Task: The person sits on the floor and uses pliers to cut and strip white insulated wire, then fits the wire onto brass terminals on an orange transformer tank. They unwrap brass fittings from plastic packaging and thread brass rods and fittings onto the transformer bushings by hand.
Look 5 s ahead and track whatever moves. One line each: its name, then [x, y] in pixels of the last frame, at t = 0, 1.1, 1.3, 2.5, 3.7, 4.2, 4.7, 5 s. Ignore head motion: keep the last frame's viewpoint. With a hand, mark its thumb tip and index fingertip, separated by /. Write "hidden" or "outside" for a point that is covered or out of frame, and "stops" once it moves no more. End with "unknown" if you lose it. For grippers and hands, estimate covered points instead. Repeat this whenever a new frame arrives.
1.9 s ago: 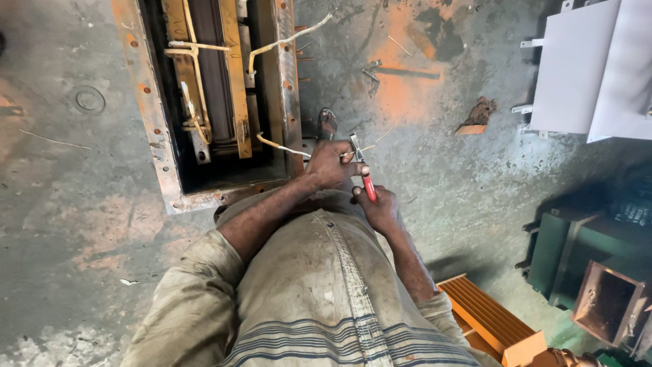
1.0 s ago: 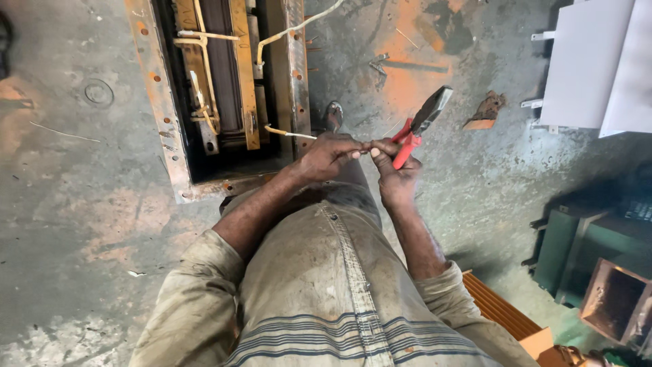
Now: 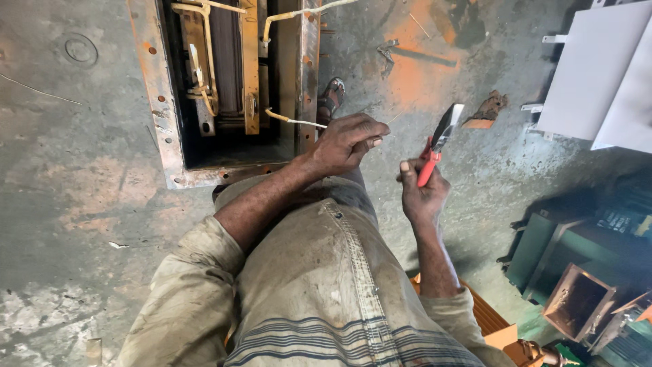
red-handled pliers: [434, 152] [392, 180] [394, 177] [394, 195] [400, 204] [402, 212] [397, 209] [394, 211]
white insulated wire: [318, 125] [314, 128] [314, 127] [313, 129] [319, 133] [319, 138] stops
left hand: [380, 142]/[387, 130] [378, 162]/[385, 149] [380, 161]/[386, 147] [376, 173]/[384, 151] [384, 178]/[385, 164] [381, 191]/[380, 175] stops
right hand: [403, 163]/[407, 164] [368, 190]/[384, 186] [370, 188]/[390, 176] [411, 222]/[400, 223] [388, 232]/[387, 207] [413, 244]/[402, 234] [391, 241]/[394, 234] [391, 247]/[394, 241]

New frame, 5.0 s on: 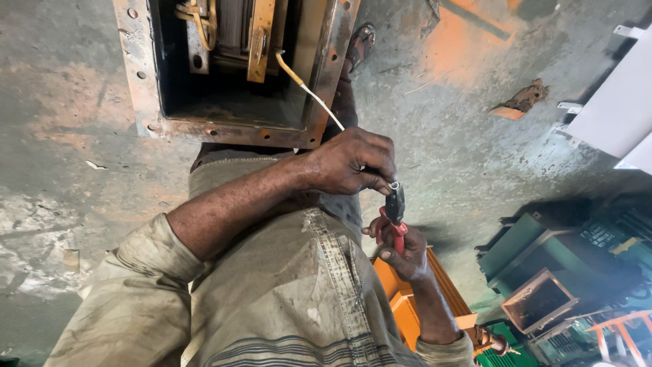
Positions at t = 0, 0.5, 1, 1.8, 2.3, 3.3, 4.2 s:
red-handled pliers: [395, 216] [399, 213] [393, 216] [400, 204] [397, 205] [406, 149] [448, 9]
white insulated wire: [332, 116] [330, 117] [330, 122] [332, 122] [331, 122] [255, 93] [235, 85]
left hand: [387, 197]/[390, 182] [377, 200]/[381, 187] [372, 205]/[374, 190] [371, 201]/[384, 192] [369, 202]/[379, 193] [322, 132]/[330, 104] outside
right hand: [381, 256]/[386, 247] [386, 250]/[386, 223] [381, 248]/[389, 234] [379, 218]/[399, 219] [380, 218]/[396, 219] [404, 193]/[400, 183] [435, 58]/[448, 42]

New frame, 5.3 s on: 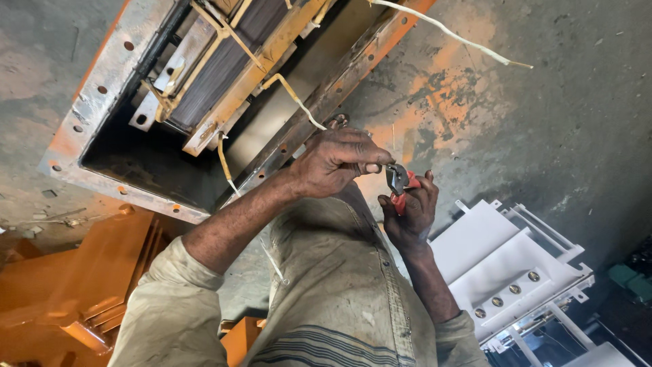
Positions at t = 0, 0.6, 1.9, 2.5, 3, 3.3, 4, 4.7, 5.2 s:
red-handled pliers: [400, 187] [404, 207] [399, 225] [412, 233] [399, 227] [401, 232] [402, 236] [421, 234] [409, 242]
white insulated wire: [315, 122] [311, 126] [322, 132] [320, 134] [318, 136] [318, 140] [318, 141] [326, 142] [332, 143]
left hand: [376, 171]/[386, 159] [370, 191]/[396, 167] [386, 199]/[395, 179] [384, 202]/[390, 185] [378, 210]/[373, 191] [375, 214]/[370, 197] [375, 215]/[374, 199] [391, 213]/[396, 195] [399, 211]/[397, 198]
right hand: [379, 197]/[395, 193] [413, 250]/[403, 238] [379, 257]/[384, 237] [421, 277]/[411, 267] [412, 272]/[391, 245] [401, 271]/[385, 248] [406, 278]/[390, 247] [401, 269]/[405, 247] [390, 274]/[395, 242]

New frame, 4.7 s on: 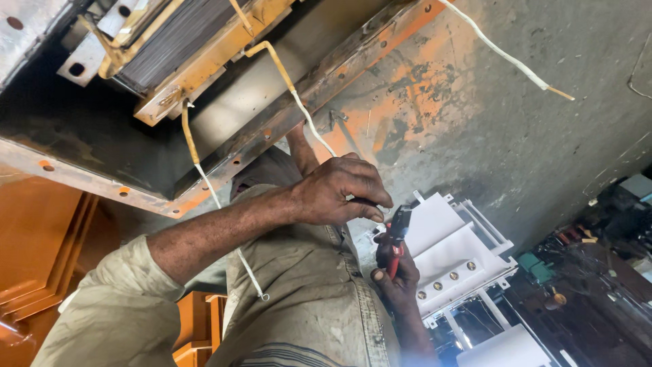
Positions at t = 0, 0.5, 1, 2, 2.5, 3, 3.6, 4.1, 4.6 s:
red-handled pliers: [396, 239] [384, 245] [388, 251] [383, 241] [386, 236] [391, 244] [414, 217] [454, 157] [500, 117]
white insulated wire: [318, 137] [321, 139] [322, 140] [317, 136] [321, 133] [317, 129] [297, 101] [280, 62] [280, 62]
white insulated wire: [487, 42] [487, 42] [487, 42] [487, 42] [487, 42] [487, 42] [487, 42] [487, 42] outside
left hand: [378, 222]/[386, 204] [385, 220]/[385, 206] [377, 221]/[380, 210] [362, 217]/[360, 207] [366, 219]/[371, 206] [368, 209]/[371, 198] [356, 162]/[329, 163] [453, 197]/[475, 192] [557, 44]/[574, 18]
right hand: [375, 273]/[379, 249] [362, 278]/[368, 243] [383, 292]/[375, 262] [377, 281]/[369, 255] [376, 273]/[377, 250] [373, 282]/[388, 271] [403, 254]/[399, 239] [432, 192]/[438, 186] [467, 158]/[475, 151]

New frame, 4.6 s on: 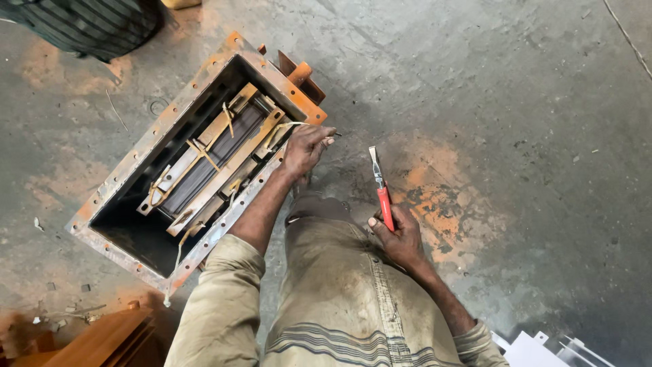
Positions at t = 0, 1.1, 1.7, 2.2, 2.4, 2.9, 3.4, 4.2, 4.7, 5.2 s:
red-handled pliers: [382, 188] [378, 174] [368, 175] [355, 168] [353, 167] [412, 151] [351, 159] [381, 137] [361, 142] [379, 133]
white insulated wire: [296, 123] [302, 126] [301, 132] [296, 136] [301, 143] [299, 136] [295, 126] [293, 132] [297, 129] [302, 138]
left hand: [342, 132]/[343, 120] [358, 139]/[367, 134] [357, 138]/[361, 142] [351, 152]/[351, 153] [359, 165]/[337, 154] [350, 158]/[325, 154] [338, 153]/[323, 146] [337, 156]/[311, 151] [338, 150]/[345, 139] [345, 164]/[353, 148]
right hand: [372, 222]/[380, 217] [362, 197]/[373, 191] [348, 192]/[363, 195] [340, 187]/[357, 184] [339, 182]/[351, 182] [385, 151]/[381, 155] [330, 184]/[334, 180] [360, 149]/[355, 148] [342, 154]/[343, 148] [355, 158]/[358, 157]

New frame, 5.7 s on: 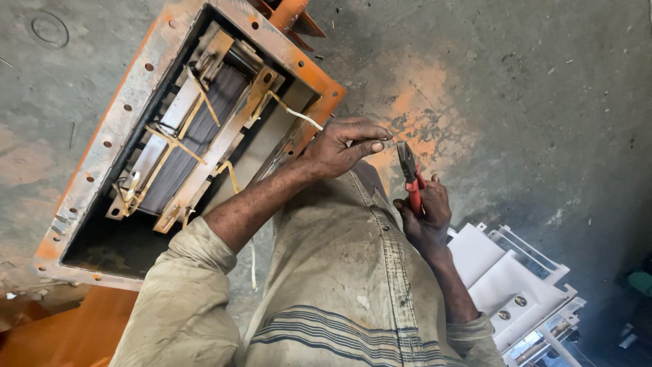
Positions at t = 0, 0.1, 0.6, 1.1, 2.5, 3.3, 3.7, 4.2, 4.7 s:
red-handled pliers: [412, 177] [409, 179] [407, 180] [410, 186] [429, 198] [418, 198] [421, 201] [415, 202] [415, 202]
white insulated wire: [317, 125] [317, 125] [318, 130] [319, 135] [322, 134] [327, 136] [328, 139] stops
left hand: [382, 146]/[391, 135] [384, 147]/[392, 136] [383, 160]/[392, 149] [386, 167]/[395, 155] [390, 166]/[395, 148] [398, 167]/[401, 152] [396, 177]/[397, 160] [395, 179]/[390, 164] [392, 180]/[389, 162]
right hand: [398, 201]/[410, 197] [394, 201]/[407, 195] [393, 203]/[405, 196] [399, 201]/[411, 199] [418, 225]/[422, 218] [409, 227]/[413, 219] [434, 235]/[414, 223] [411, 237]/[407, 223] [412, 238]/[408, 219]

